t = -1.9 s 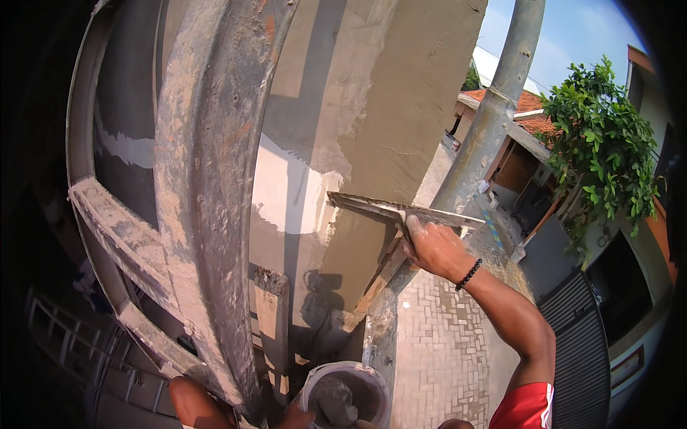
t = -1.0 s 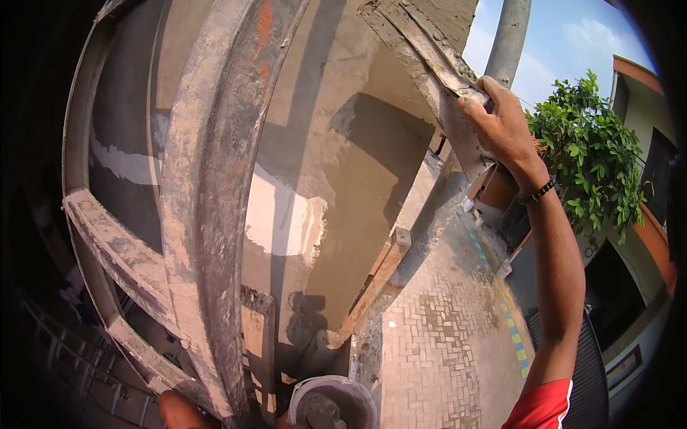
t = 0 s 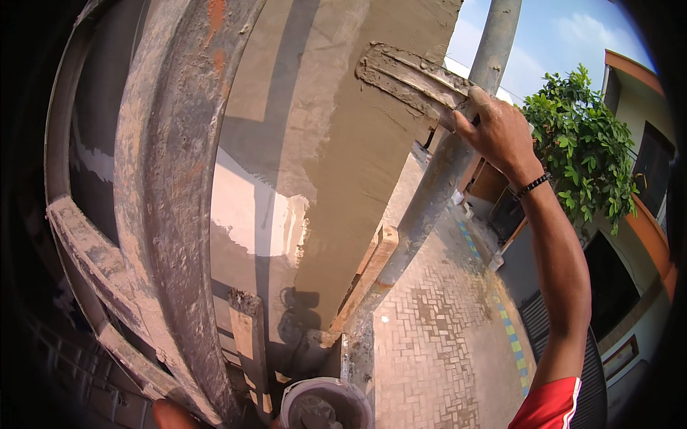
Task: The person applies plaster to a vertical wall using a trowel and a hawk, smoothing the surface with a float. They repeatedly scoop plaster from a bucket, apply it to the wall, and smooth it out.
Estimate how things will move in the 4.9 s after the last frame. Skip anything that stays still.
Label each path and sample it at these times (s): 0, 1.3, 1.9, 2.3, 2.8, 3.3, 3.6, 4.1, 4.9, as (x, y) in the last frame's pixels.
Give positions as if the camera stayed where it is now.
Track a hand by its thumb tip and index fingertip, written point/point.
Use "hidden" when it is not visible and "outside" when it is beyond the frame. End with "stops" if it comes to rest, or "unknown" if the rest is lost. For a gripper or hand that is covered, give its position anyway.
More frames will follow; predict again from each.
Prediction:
long metal plastering trowel: (429, 88) (391, 245) (383, 191) (361, 266) (363, 276) (437, 205) (368, 278) (424, 200) (347, 327)
white plaster bucket: (326, 409) (327, 410) (323, 417) (324, 413) (326, 412) (331, 410) (325, 409) (324, 412) (324, 371)
left hand: outside/(289, 421) (294, 425)/(294, 421) outside/(292, 417) (295, 428)/(293, 413) (296, 428)/(295, 414) outside/(296, 414) (295, 428)/(296, 415) (294, 428)/(294, 416) (304, 396)/(303, 382)
right hand: (463, 112)/(481, 107) (397, 263)/(400, 241) (399, 210)/(409, 193) (375, 280)/(380, 262) (367, 289)/(370, 275) (420, 187)/(431, 168) (372, 292)/(376, 277) (418, 201)/(429, 183) (360, 335)/(360, 320)

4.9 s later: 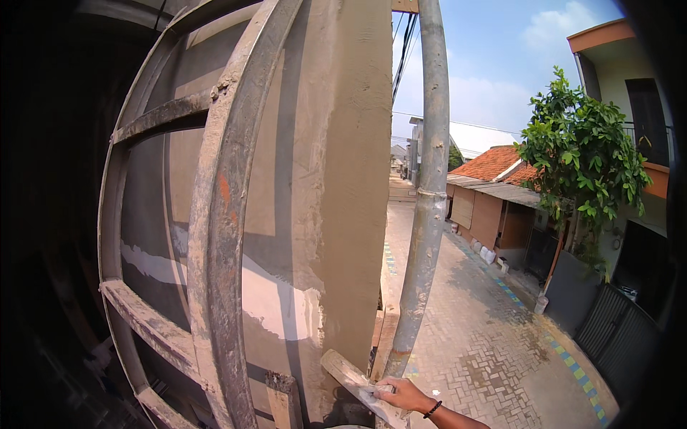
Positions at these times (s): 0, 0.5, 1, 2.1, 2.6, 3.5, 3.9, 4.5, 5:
long metal plastering trowel: (365, 390) (420, 351) (464, 343) (446, 361) (460, 364) (455, 362) (437, 378) (392, 408) (312, 425)
white plaster bucket: outside (351, 411) (377, 409) outside outside outside outside stops
left hand: outside outside outside outside outside outside outside outside/(394, 416) outside/(312, 428)
right hand: (376, 395)/(377, 383) (441, 355)/(425, 357) (483, 343)/(462, 343) (456, 367)/(442, 363) (452, 373)/(438, 368) (447, 370)/(436, 362) (424, 391)/(412, 384) (392, 416)/(375, 415) (435, 391)/(443, 395)

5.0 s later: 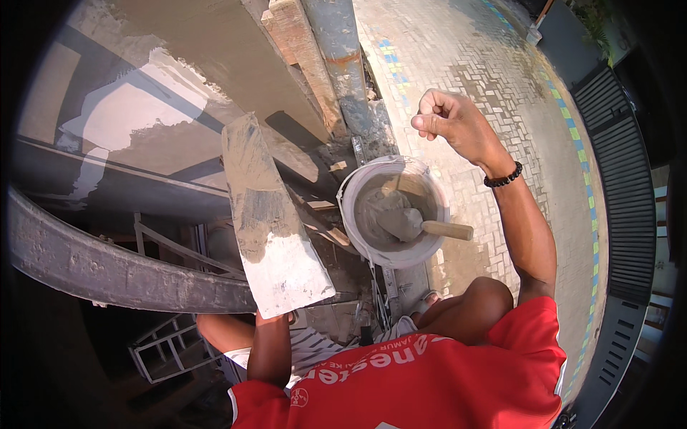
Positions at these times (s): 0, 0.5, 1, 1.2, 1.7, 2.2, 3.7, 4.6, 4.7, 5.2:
long metal plastering trowel: (268, 218) (315, 207) (364, 198) (363, 190) (396, 159) (427, 156) (388, 205) (398, 203) (395, 204) (390, 209)
small wooden float: hidden hidden hidden hidden hidden hidden (496, 273) (416, 251) (417, 255) (436, 285)
left hand: (254, 238)/(272, 220) (282, 225)/(304, 211) (323, 211)/(346, 198) (342, 199)/(364, 191) (393, 191)/(398, 175) (418, 189)/(424, 176) (359, 222)/(382, 228) (382, 221)/(403, 221) (380, 220)/(401, 217) (375, 229)/(396, 223)
right hand: (414, 124)/(429, 130) (491, 230)/(496, 248) (480, 274)/(484, 280) (499, 287)/(501, 295) (477, 372)/(473, 377) (411, 413)/(402, 417) (509, 278)/(497, 263) (423, 250)/(416, 243) (422, 253)/(415, 248) (440, 285)/(435, 280)

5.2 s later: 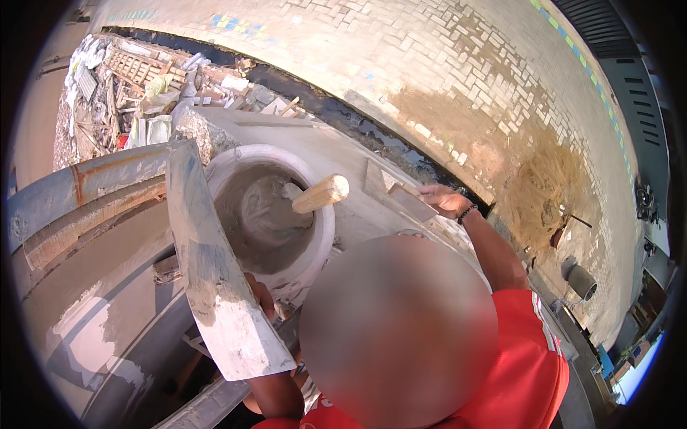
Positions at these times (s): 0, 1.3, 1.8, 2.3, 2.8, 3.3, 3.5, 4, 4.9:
long metal plastering trowel: (218, 266) (221, 268) (222, 263) (223, 267) (228, 262) (228, 261) (228, 264) (232, 257) (258, 239)
small wooden float: (412, 202) (368, 188) (377, 195) (393, 204) (375, 200) (393, 190) (377, 194) (388, 176) (261, 93)
left hand: (221, 306)/(240, 270) (225, 304)/(242, 273) (225, 298)/(245, 275) (224, 300)/(244, 270) (222, 298)/(239, 268) (222, 295)/(238, 264) (222, 293)/(237, 262) (221, 288)/(237, 257) (252, 274)/(261, 239)
right hand: (415, 200)/(408, 196) (382, 184)/(371, 185) (390, 194)/(380, 196) (403, 205)/(390, 201) (386, 198)/(373, 197) (400, 194)/(399, 196) (380, 207)/(385, 207) (385, 177)/(368, 170) (269, 82)/(255, 62)

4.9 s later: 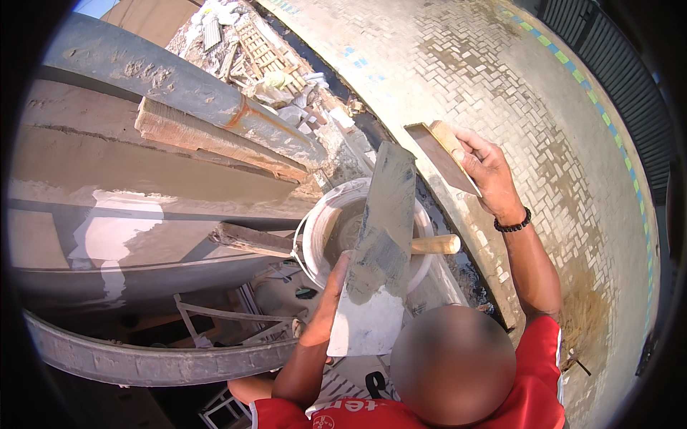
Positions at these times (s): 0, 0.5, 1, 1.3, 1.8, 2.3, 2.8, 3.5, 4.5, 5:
long metal plastering trowel: (379, 252) (377, 243) (379, 229) (380, 228) (365, 249) (370, 251) (366, 237) (389, 245) (357, 216) (373, 231)
small wooden float: (443, 159) (403, 208) (401, 242) (403, 263) (461, 152) (454, 144) (463, 153) (526, 170) (457, 182) (457, 171)
left hand: (364, 274)/(375, 254) (381, 261)/(378, 237) (376, 242)/(377, 225) (382, 244)/(373, 227) (340, 251)/(355, 232) (345, 256)/(362, 242) (345, 275)/(341, 248) (350, 279)/(350, 258) (370, 280)/(345, 268) (392, 287)/(373, 277)
right hand: (456, 157)/(446, 135) (411, 201)/(397, 178) (415, 239)/(398, 214) (416, 265)/(400, 236) (476, 150)/(458, 131) (469, 141)/(454, 122) (475, 160)/(456, 142) (533, 177)/(508, 144) (472, 194)/(471, 163) (470, 182)/(469, 153)

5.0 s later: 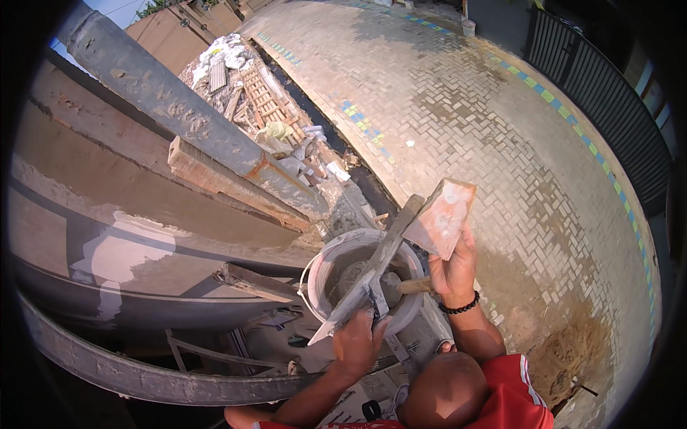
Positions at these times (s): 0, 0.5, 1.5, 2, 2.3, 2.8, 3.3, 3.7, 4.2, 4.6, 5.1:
long metal plastering trowel: (370, 273) (368, 288) (371, 265) (374, 267) (370, 272) (359, 273) (335, 318) (345, 337) (335, 341) stops
small wooden float: (441, 219) (443, 211) (439, 209) (444, 205) (447, 201) (455, 213) (348, 222) (136, 186) (129, 146) (121, 141) (101, 108)
left hand: (387, 322)/(370, 313) (391, 321)/(379, 310) (383, 318)/(368, 306) (383, 318)/(369, 310) (386, 318)/(373, 309) (373, 326)/(357, 312) (340, 368)/(330, 342) (345, 378)/(343, 353) (342, 386)/(341, 356) stops
right hand: (453, 227)/(451, 203) (457, 219)/(455, 191) (449, 216)/(444, 193) (457, 212)/(453, 186) (458, 208)/(459, 182) (470, 223)/(455, 197) (357, 229)/(342, 182) (162, 186)/(137, 196) (150, 143)/(130, 157) (144, 138)/(114, 154) (123, 98)/(94, 109)

